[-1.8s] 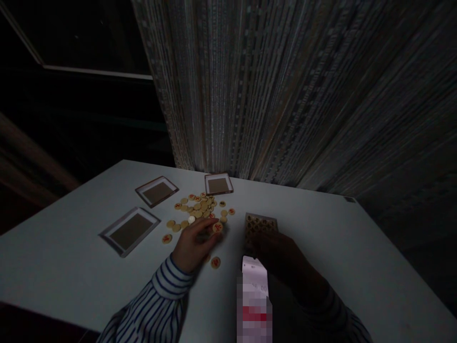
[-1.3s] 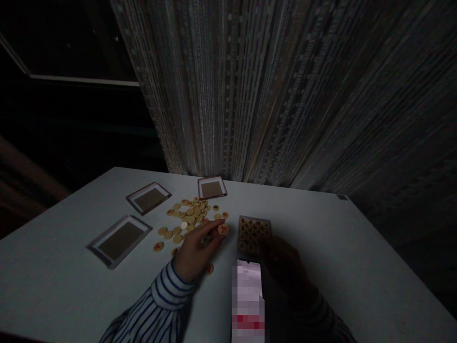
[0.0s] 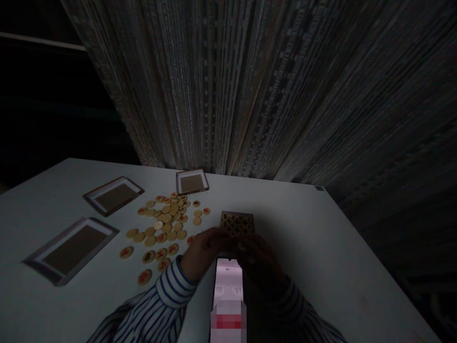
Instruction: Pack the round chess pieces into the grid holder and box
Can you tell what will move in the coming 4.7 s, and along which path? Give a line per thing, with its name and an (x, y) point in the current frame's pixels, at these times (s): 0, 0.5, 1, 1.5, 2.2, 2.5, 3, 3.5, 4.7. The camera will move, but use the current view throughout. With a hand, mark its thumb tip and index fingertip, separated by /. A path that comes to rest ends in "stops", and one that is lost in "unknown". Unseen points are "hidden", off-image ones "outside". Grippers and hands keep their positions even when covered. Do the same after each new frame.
left hand: (230, 240)/(233, 238) (229, 241)/(233, 242) (215, 231)/(219, 227) (214, 233)/(217, 227) (215, 234)/(218, 229) (215, 234)/(218, 230) (216, 234)/(219, 230) (215, 235)/(219, 230) (157, 246)/(162, 245)
right hand: (240, 250)/(233, 239) (237, 249)/(234, 240) (250, 241)/(245, 236) (250, 242)/(247, 238) (244, 245)/(243, 239) (244, 245)/(243, 239) (244, 244)/(243, 238) (245, 244)/(245, 237) (239, 239)/(236, 239)

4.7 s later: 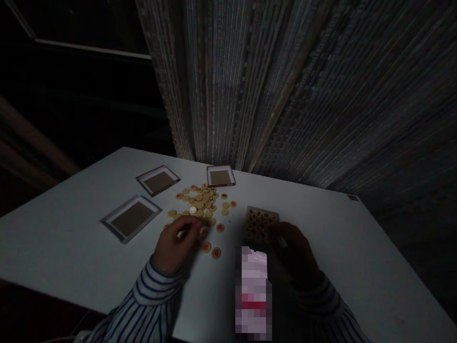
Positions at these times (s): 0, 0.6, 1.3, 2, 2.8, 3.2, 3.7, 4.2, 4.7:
round wooden chess piece with red character: (198, 243) (198, 243) (198, 243) (198, 243) (196, 241) (196, 241) (203, 233) (224, 217) (249, 207)
left hand: (200, 224)/(201, 225) (189, 242)/(191, 234) (194, 250)/(192, 240) (195, 248)/(194, 239) (194, 246)/(193, 236) (195, 246)/(194, 235) (202, 238)/(202, 229) (223, 222)/(224, 213) (247, 212)/(247, 202)
right hand: (271, 231)/(266, 231) (251, 229)/(248, 226) (236, 237)/(233, 231) (226, 241)/(220, 233) (228, 239)/(221, 232) (231, 238)/(226, 231) (241, 232)/(237, 226) (260, 221)/(257, 219) (277, 214)/(273, 211)

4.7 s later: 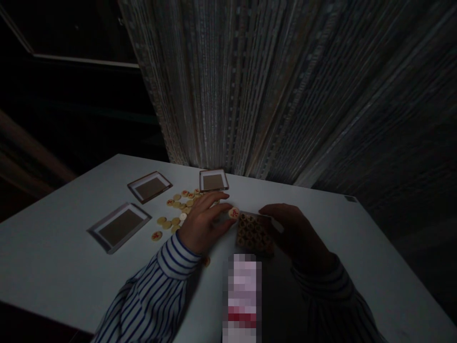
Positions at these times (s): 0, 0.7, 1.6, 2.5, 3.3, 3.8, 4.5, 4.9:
round wooden chess piece with red character: (233, 213) (253, 212) (247, 216) hidden hidden hidden hidden hidden
left hand: (231, 218)/(232, 208) (251, 220)/(254, 212) (248, 225)/(251, 217) (244, 229)/(249, 223) (244, 233)/(245, 235) (240, 232)/(242, 234) (241, 230)/(242, 228) (241, 230)/(243, 228)
right hand: (262, 220)/(259, 217) (261, 224)/(255, 214) (256, 227)/(251, 216) (250, 232)/(246, 221) (245, 240)/(243, 229) (247, 237)/(251, 239) (249, 240)/(252, 241) (249, 240)/(248, 237)

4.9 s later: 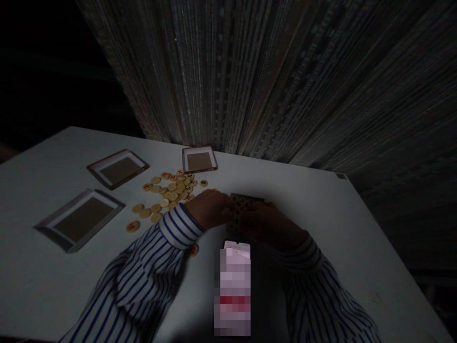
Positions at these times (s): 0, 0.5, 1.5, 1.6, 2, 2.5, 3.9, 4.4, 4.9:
left hand: (233, 216)/(235, 213) (232, 216)/(234, 214) (232, 215)/(234, 212) (232, 215)/(234, 211) (228, 207)/(230, 202) (228, 207)/(229, 202) (208, 190)/(212, 190) (201, 199)/(204, 199) (164, 212)/(168, 210)
right hand: (241, 226)/(240, 222) (241, 226)/(236, 222) (241, 226)/(239, 223) (241, 226)/(242, 223) (244, 226)/(248, 223) (241, 227)/(244, 227) (251, 202)/(248, 201) (252, 205)/(247, 201) (249, 209)/(244, 205)

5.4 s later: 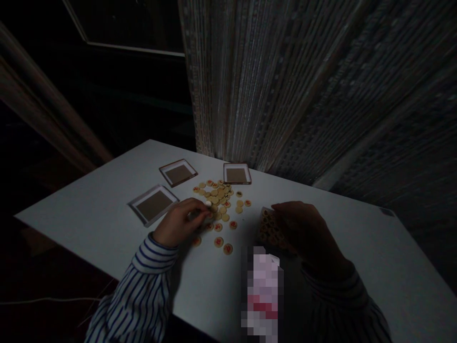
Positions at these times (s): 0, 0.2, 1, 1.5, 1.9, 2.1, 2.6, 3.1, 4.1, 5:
round wooden chess piece with red character: (218, 226) (218, 226) (218, 226) (218, 226) (218, 226) (219, 226) (218, 227) (218, 225) (218, 224) (243, 213)
left hand: (207, 213)/(208, 214) (203, 215)/(207, 212) (212, 214)/(211, 199) (202, 220)/(202, 206) (218, 228)/(221, 220) (219, 229)/(220, 222) (219, 232)/(218, 223) (219, 228)/(219, 221) (220, 226)/(222, 217) (243, 217)/(249, 210)
right hand: (278, 215)/(271, 211) (270, 211)/(265, 208) (251, 208)/(247, 205) (253, 215)/(249, 209) (250, 221)/(245, 215) (249, 222)/(244, 215) (249, 223)/(244, 215) (249, 224)/(243, 215) (256, 222)/(250, 214) (279, 216)/(269, 207)

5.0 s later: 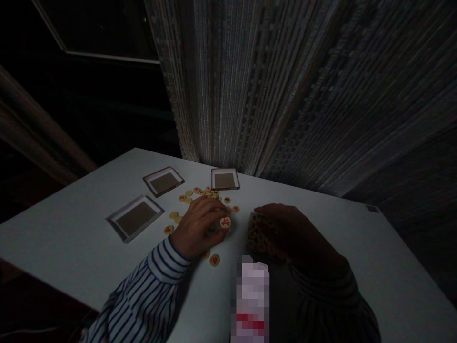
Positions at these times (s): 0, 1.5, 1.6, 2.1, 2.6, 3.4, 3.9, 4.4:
round wooden chess piece with red character: (226, 222) (262, 209) (263, 208) (263, 208) (263, 208) (263, 208) hidden hidden
left hand: (225, 226)/(231, 218) (263, 214)/(265, 206) (263, 212)/(263, 206) (262, 212)/(265, 204) (263, 211)/(262, 203) (260, 211)/(262, 205) (257, 213)/(261, 209) (255, 218)/(258, 213)
right hand: (262, 222)/(253, 214) (269, 212)/(263, 215) (269, 211)/(263, 213) (268, 209)/(261, 211) (266, 208)/(261, 212) (267, 213)/(264, 207) (264, 219)/(261, 210) (261, 223)/(258, 215)

